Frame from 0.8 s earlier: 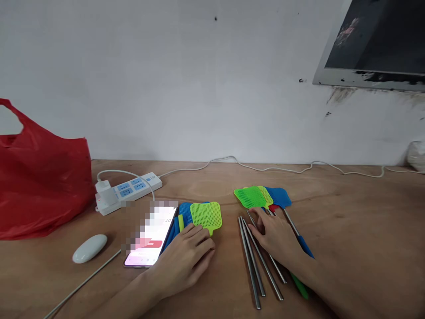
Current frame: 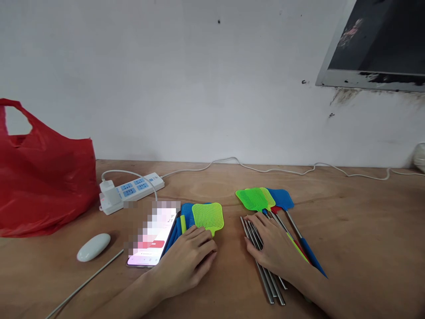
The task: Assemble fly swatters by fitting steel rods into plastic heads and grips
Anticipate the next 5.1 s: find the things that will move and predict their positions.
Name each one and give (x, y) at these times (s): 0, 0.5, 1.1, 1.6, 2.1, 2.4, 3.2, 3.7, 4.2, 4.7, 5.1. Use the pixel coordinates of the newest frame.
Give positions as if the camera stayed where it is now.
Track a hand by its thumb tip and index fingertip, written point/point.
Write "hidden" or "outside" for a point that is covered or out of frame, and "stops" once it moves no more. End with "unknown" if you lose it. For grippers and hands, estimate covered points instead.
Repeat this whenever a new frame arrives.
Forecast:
green swatter head: (252, 198) (252, 198) (251, 200) (241, 197) (220, 227) (216, 231) (213, 227) (219, 238) (225, 218) (213, 216) (215, 218)
green handle grip: (303, 289) (303, 289) (296, 279) (323, 293) (319, 303) (313, 304) (312, 294) (308, 297) (309, 292) (307, 291) (298, 289)
steel telescopic rod: hidden (268, 223) (268, 225) (279, 242) (277, 272) (276, 275) (279, 255) (279, 260) (279, 251) (282, 248) (279, 245)
left hand: (214, 252)/(214, 261) (213, 253)/(214, 262) (213, 253)/(214, 263) (211, 246)/(213, 253) (209, 226)/(209, 222) (206, 223)/(204, 215) (204, 215)/(197, 213) (208, 220)/(200, 216) (216, 236)/(219, 237) (206, 228)/(209, 227) (206, 232)/(212, 234)
right hand: (250, 235)/(244, 221) (261, 220)/(257, 214) (267, 223)/(266, 220) (256, 217)/(259, 225) (245, 245)/(251, 269) (241, 250)/(245, 275) (252, 223)/(251, 241) (249, 225)/(236, 237) (254, 216)/(242, 223) (258, 211)/(255, 229) (262, 208)/(260, 228)

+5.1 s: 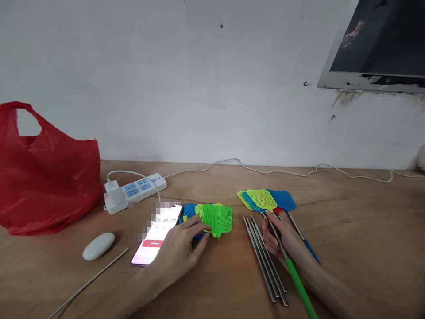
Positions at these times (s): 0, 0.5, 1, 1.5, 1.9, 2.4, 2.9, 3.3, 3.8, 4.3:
green handle grip: (301, 289) (221, 241) (223, 245) (217, 252) (213, 259) (216, 259) (215, 252) (199, 236) (194, 236) (196, 227)
steel telescopic rod: (282, 246) (249, 228) (252, 227) (274, 239) (272, 245) (272, 245) (272, 245) (273, 260) (271, 264) (250, 238)
left hand: (209, 232)/(214, 235) (218, 248)/(212, 248) (216, 248)/(212, 260) (215, 258)/(202, 267) (213, 270)/(202, 272) (215, 262)/(218, 263) (213, 257)/(230, 240) (202, 227)/(198, 219) (195, 221)/(189, 215) (214, 243)/(213, 244)
right hand: (265, 209)/(263, 229) (262, 213)/(253, 222) (262, 216)/(257, 220) (282, 206)/(279, 214) (272, 209)/(271, 219) (271, 208)/(271, 219) (271, 209)/(271, 220) (262, 214)/(261, 228) (258, 216)/(258, 232) (264, 214)/(256, 226)

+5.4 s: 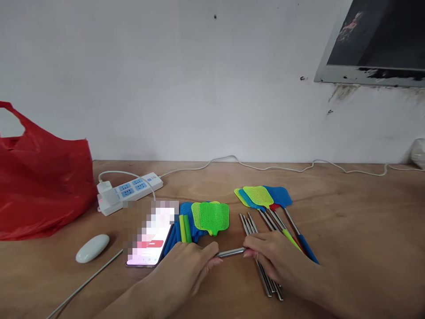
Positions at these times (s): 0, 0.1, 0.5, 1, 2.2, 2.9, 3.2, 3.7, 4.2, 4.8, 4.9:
steel telescopic rod: (232, 253) (233, 253) (232, 258) (227, 248) (236, 265) (228, 267) (227, 267) (228, 267) (230, 254) (233, 258) (230, 257)
left hand: (218, 258)/(209, 271) (219, 257)/(208, 274) (217, 261)/(201, 285) (195, 255)/(187, 272) (225, 265)/(217, 282) (215, 270)/(213, 280) (211, 274)/(212, 284) (197, 278)/(203, 286) (185, 260)/(186, 272) (205, 262)/(201, 274) (200, 261)/(195, 273)
right hand: (251, 247)/(251, 263) (253, 247)/(255, 263) (255, 249)/(258, 268) (262, 242)/(266, 256) (251, 259)/(255, 278) (237, 271)/(242, 273) (238, 265)/(244, 277) (246, 264)/(257, 278) (275, 247)/(281, 256) (263, 256)/(267, 270) (265, 254)/(269, 268)

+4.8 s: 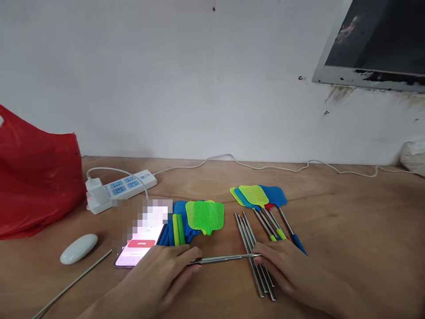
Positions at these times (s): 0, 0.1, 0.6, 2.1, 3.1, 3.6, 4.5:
steel telescopic rod: (227, 258) (224, 256) (225, 258) (272, 256) (275, 267) stops
lime swatter head: (253, 195) (253, 195) (253, 195) (253, 195) (253, 195) (254, 190) (211, 238)
lime handle grip: (282, 234) (282, 234) (282, 234) (282, 234) (282, 234) (296, 259) (314, 309)
steel telescopic rod: (271, 219) (271, 219) (271, 219) (271, 219) (271, 219) (274, 223) (272, 283)
left hand: (198, 262)/(194, 274) (192, 261)/(188, 274) (198, 262)/(192, 276) (188, 257)/(189, 270) (185, 256)/(183, 269) (186, 258)/(185, 271) (199, 229)/(196, 224)
right hand: (257, 256)/(261, 270) (259, 254)/(263, 267) (252, 256)/(256, 271) (251, 217)/(249, 214) (268, 212)/(272, 217) (268, 213)/(271, 216) (235, 256)/(248, 277)

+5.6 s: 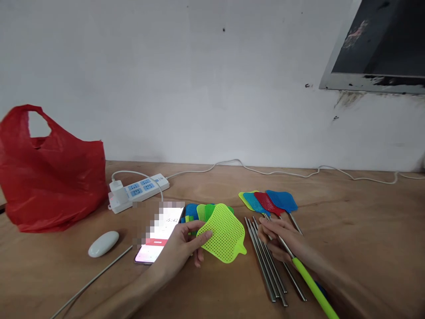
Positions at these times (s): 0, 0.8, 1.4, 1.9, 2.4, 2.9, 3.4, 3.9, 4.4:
lime swatter head: (221, 233) (219, 215) (208, 216) stops
lime handle grip: (315, 289) (313, 289) (300, 287) (246, 256) (221, 251) (227, 255) (227, 260) (228, 257) (226, 248)
steel telescopic rod: (286, 247) (283, 246) (287, 239) (269, 231) (252, 235) (255, 236) (257, 234) (258, 233) (255, 230)
left hand: (216, 232)/(213, 236) (210, 228)/(213, 221) (200, 223)/(202, 222) (206, 234)/(209, 238) (223, 262)/(216, 260) (228, 261)/(219, 274) (230, 258)/(223, 284) (230, 251)/(217, 276) (226, 252)/(217, 272)
right hand: (260, 217)/(269, 237) (257, 219)/(244, 218) (268, 211)/(270, 233) (267, 210)/(264, 228) (252, 233)/(245, 234) (259, 231)/(254, 238) (259, 228)/(255, 235) (261, 225)/(257, 232) (256, 227)/(256, 227)

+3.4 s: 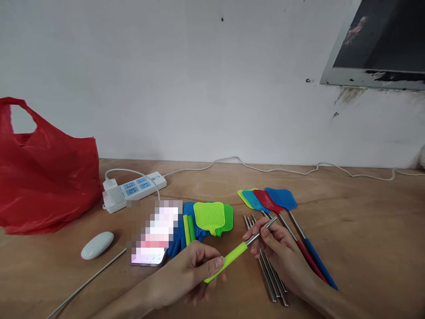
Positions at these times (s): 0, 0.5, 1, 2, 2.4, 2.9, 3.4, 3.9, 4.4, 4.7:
lime handle grip: (226, 261) (227, 259) (226, 248) (201, 271) (211, 235) (201, 234) (200, 225) stops
steel telescopic rod: (258, 234) (259, 232) (256, 229) (261, 227) (255, 215) (251, 223) (265, 223) (259, 232) (249, 243) (244, 249)
left hand: (230, 260)/(222, 286) (229, 253)/(216, 277) (226, 253)/(216, 273) (211, 258)/(196, 288) (213, 234)/(213, 230) (201, 219)/(199, 212) (200, 222)/(199, 212) (208, 233)/(212, 234) (225, 263)/(219, 278) (221, 256)/(217, 267)
right hand: (260, 227)/(256, 235) (262, 224)/(257, 231) (256, 227)/(257, 226) (270, 231)/(273, 240) (260, 222)/(266, 235) (254, 229)/(266, 245) (262, 216)/(258, 227) (262, 220)/(254, 231) (255, 236)/(253, 237) (251, 251)/(250, 248)

